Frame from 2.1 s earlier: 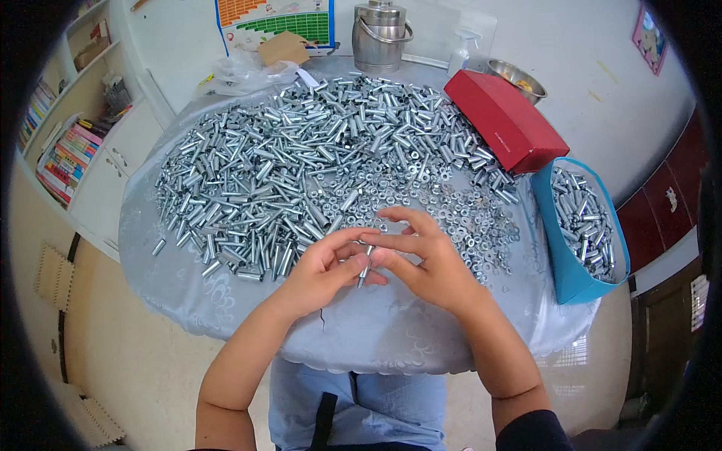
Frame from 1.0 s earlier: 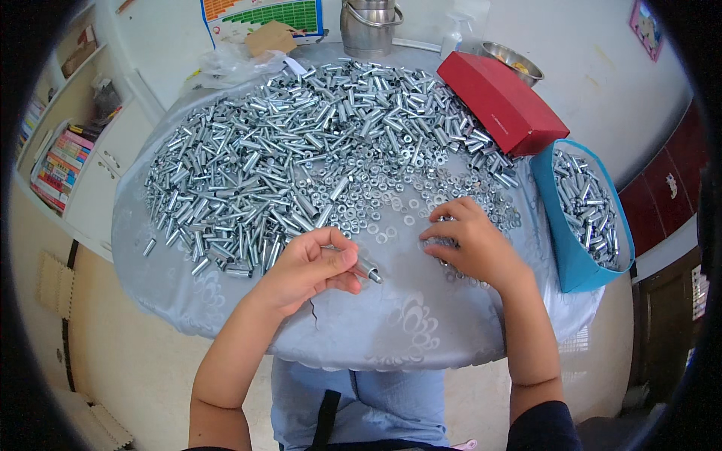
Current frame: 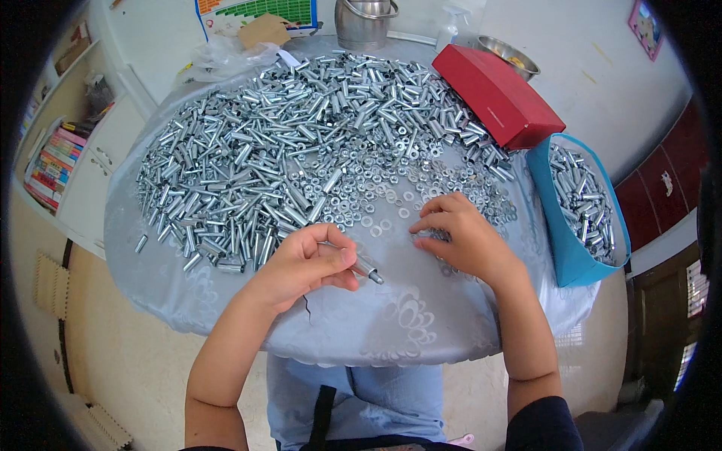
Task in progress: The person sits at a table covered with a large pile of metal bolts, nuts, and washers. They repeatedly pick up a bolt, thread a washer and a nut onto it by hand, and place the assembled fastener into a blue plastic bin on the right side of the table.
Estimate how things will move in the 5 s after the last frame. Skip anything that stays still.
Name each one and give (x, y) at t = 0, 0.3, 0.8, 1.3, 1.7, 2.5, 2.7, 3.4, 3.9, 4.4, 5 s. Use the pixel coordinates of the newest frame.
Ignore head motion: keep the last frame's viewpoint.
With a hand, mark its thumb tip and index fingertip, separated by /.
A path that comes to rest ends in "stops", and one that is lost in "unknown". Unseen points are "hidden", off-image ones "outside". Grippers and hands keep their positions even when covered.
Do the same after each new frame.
flat steel washer: hidden hidden hidden hidden hidden (417, 237) (417, 236) (404, 258) (385, 275) (380, 273) (378, 258)
right hand: (424, 244)/(420, 231) (425, 244)/(420, 233) (425, 243)/(420, 230) (424, 242)/(422, 231) (424, 243)/(422, 231) (424, 242)/(421, 226) (422, 241)/(423, 228) (411, 267)/(404, 253) (391, 288)/(387, 270) (390, 279)/(389, 259) (392, 267)/(393, 254)

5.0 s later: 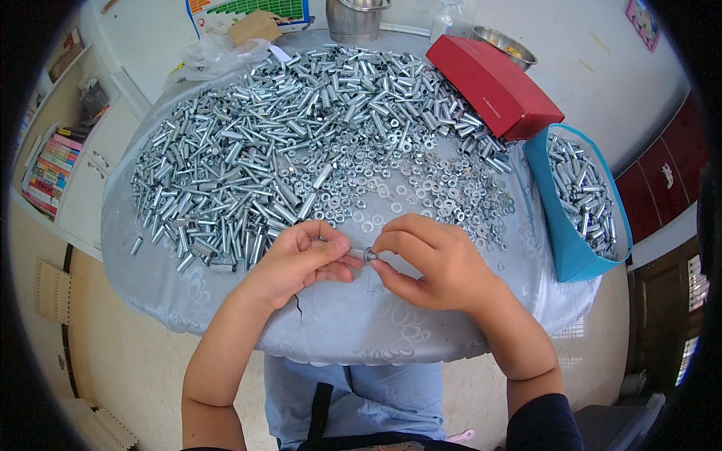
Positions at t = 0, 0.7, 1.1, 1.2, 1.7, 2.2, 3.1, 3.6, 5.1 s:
steel bolt with sleeve: (354, 253) (353, 252) (354, 255) (345, 245) (340, 246) (345, 251) (350, 254) (356, 264) (360, 250)
flat steel washer: (368, 255) (364, 253) (365, 255) (358, 245) (353, 247) (357, 252) (363, 255) (369, 266) (374, 251)
steel hex nut: hidden hidden hidden hidden hidden hidden (398, 261) (379, 270) (382, 252)
left hand: (341, 240)/(344, 244) (346, 220)/(333, 263) (345, 223)/(330, 269) (335, 215)/(320, 264) (333, 218)/(314, 263) (337, 219)/(316, 266) (345, 224)/(322, 263) (354, 240)/(328, 270) (349, 235)/(347, 265)
right hand: (384, 264)/(383, 250) (381, 262)/(381, 250) (379, 266)/(383, 251) (384, 260)/(392, 239) (452, 246)/(443, 234) (450, 258)/(438, 246) (407, 271)/(400, 255) (383, 279)/(381, 262) (371, 259)/(389, 270)

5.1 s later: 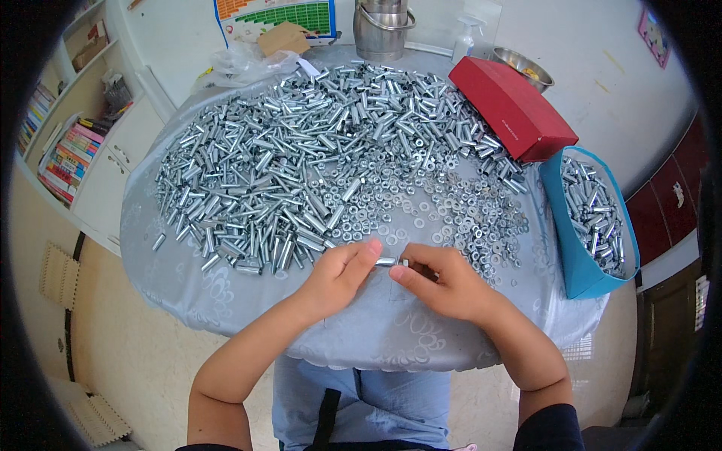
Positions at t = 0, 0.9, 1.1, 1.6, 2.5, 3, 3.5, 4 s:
steel bolt with sleeve: (384, 262) (385, 268) (385, 268) (387, 272) (389, 287) hidden hidden hidden
left hand: (374, 246)/(370, 275) (379, 252)/(373, 281) (379, 253)/(373, 283) (382, 253)/(371, 284) (397, 301)/(373, 284) (394, 290)/(382, 279) (386, 276)/(376, 275) outside
right hand: (395, 270)/(410, 281) (395, 282)/(408, 279) (396, 283)/(411, 278) (392, 286)/(402, 278) (401, 263)/(435, 293) (609, 177)/(582, 176) (548, 163)/(544, 178) (496, 182)/(503, 189)

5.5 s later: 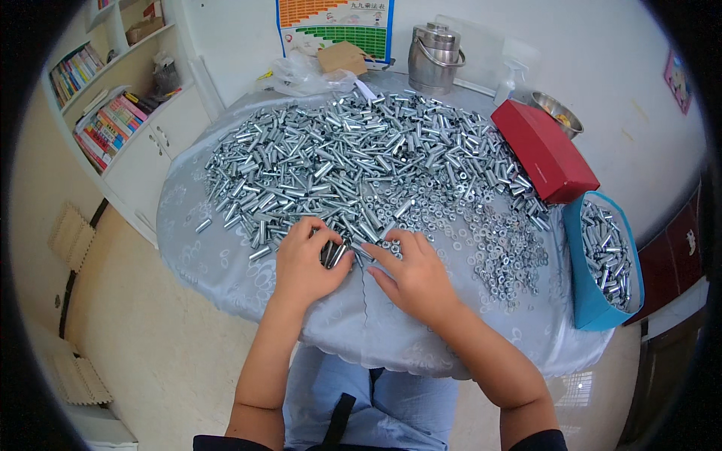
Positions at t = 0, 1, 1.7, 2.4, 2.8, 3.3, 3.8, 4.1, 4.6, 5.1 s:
steel sleeve tube: hidden hidden hidden (394, 263) (394, 266) (396, 258) (434, 276) (455, 259) (461, 253) (442, 243)
threaded steel bolt: hidden hidden (362, 243) (416, 249) (417, 254) (400, 256) (435, 286) (457, 267) (457, 256) (451, 240)
left hand: (345, 254)/(336, 242) (309, 226)/(299, 219) (321, 232)/(316, 217) (404, 274)/(389, 246) (403, 280)/(387, 252) (400, 277)/(396, 247) (432, 262)/(436, 248) (450, 240)/(455, 243) (450, 233)/(461, 265) (439, 226)/(427, 261)
right hand: (378, 270)/(373, 247) (364, 277)/(348, 256) (373, 250)/(370, 240) (427, 238)/(429, 223) (425, 242)/(426, 229) (436, 242)/(431, 232) (485, 257)/(486, 251) (483, 264)/(484, 242) (475, 249)/(470, 240) (481, 277)/(478, 258)

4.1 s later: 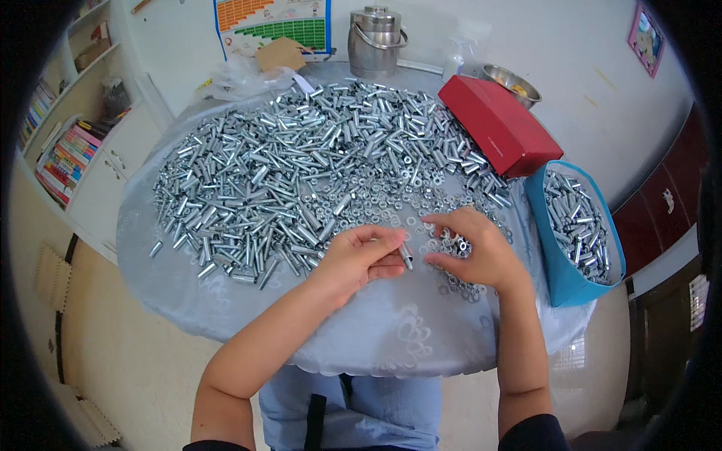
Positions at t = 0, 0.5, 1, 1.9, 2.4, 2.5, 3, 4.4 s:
steel sleeve tube: (404, 253) (407, 246) (386, 237) (395, 241) (395, 240) (394, 240) hidden (421, 296)
threaded steel bolt: (407, 260) (403, 250) (395, 233) (406, 235) (407, 235) (406, 234) hidden (434, 297)
left hand: (394, 234)/(402, 235) (393, 227)/(411, 258) (380, 219)/(371, 259) stops
right hand: (434, 255)/(432, 231) (421, 241)/(416, 231) (434, 269)/(428, 249) (438, 274)/(432, 251) (438, 268)/(435, 252) (445, 276)/(443, 264) (445, 333)/(450, 306) (449, 311)/(455, 305)

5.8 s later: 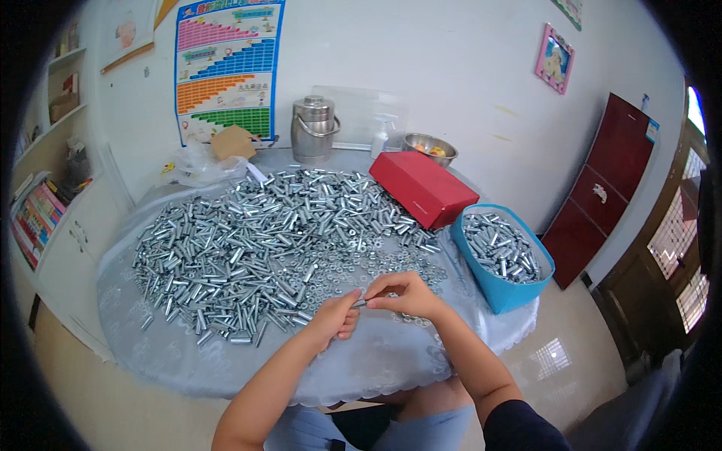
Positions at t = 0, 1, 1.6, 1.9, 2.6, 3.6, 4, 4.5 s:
steel sleeve tube: (358, 303) (329, 294) (336, 297) (345, 301) (343, 290) (340, 298) (343, 300) (350, 303)
threaded steel bolt: (363, 302) hidden hidden hidden (351, 287) (346, 293) (350, 296) (358, 299)
left hand: (357, 289)/(343, 313) (330, 278)/(326, 299) (339, 278)/(328, 301) (347, 283)/(334, 304) (347, 279)/(331, 303) (340, 289)/(331, 312) (344, 291)/(333, 313) (353, 292)/(336, 315)
right hand: (370, 304)/(367, 297) (355, 300)/(352, 291) (356, 303)/(358, 295) (363, 307)/(364, 299) (377, 290)/(376, 259) (417, 328)/(399, 316) (408, 325)/(403, 317) (399, 326)/(400, 318)

